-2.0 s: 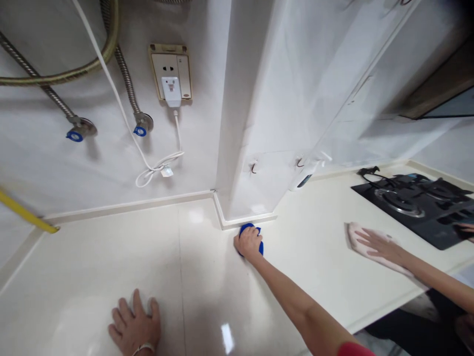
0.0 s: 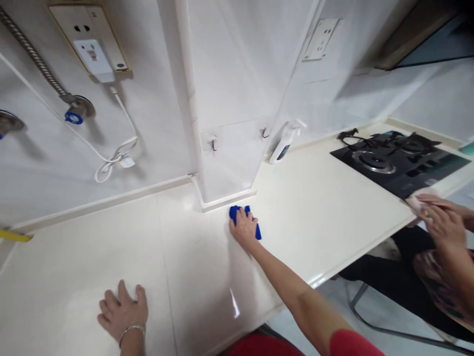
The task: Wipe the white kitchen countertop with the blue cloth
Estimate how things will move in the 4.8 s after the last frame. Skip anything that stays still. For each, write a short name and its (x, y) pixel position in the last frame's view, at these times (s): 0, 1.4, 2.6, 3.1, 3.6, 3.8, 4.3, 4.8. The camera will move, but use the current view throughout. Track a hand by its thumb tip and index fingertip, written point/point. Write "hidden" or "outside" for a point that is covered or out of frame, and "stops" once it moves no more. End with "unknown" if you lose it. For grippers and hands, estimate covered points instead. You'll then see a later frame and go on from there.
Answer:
blue cloth: (244, 221) (199, 284) (118, 256) (159, 278) (164, 274) (163, 272) (149, 276) (149, 277)
left hand: (137, 286)/(121, 284) (189, 284)/(196, 281) (84, 292)/(109, 264) (146, 290)/(147, 275) (133, 249)/(133, 246) (138, 244)/(140, 244) (94, 267)/(89, 264) (108, 318)/(112, 316)
right hand: (232, 221)/(237, 212) (206, 263)/(197, 257) (147, 270)/(142, 266) (226, 276)/(220, 269) (237, 273)/(228, 265) stops

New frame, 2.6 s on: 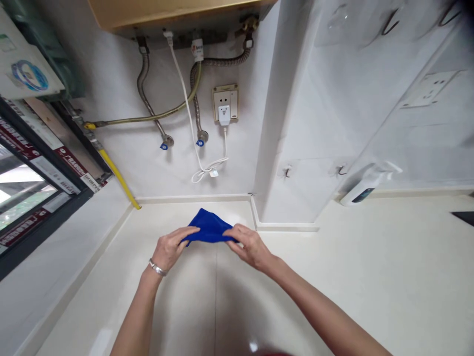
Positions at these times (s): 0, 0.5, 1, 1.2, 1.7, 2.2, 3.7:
blue cloth: (208, 227) (215, 265) (214, 267) (214, 264) (205, 261) (205, 262) (218, 219)
left hand: (187, 241)/(198, 232) (205, 269)/(206, 258) (198, 235)/(197, 233) (202, 233)/(202, 234) (175, 236)/(171, 233) (177, 276)/(177, 276) (229, 217)/(226, 210)
right hand: (228, 243)/(221, 241) (275, 294)/(268, 285) (285, 300)/(277, 286) stops

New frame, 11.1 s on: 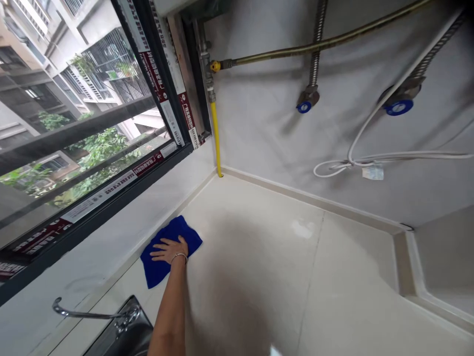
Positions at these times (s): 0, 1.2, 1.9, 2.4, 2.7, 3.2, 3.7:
blue cloth: (170, 250) (264, 201) (363, 302) outside outside outside outside
left hand: (178, 237)/(161, 241) (280, 203)/(269, 192) (386, 333)/(397, 305) outside outside outside outside

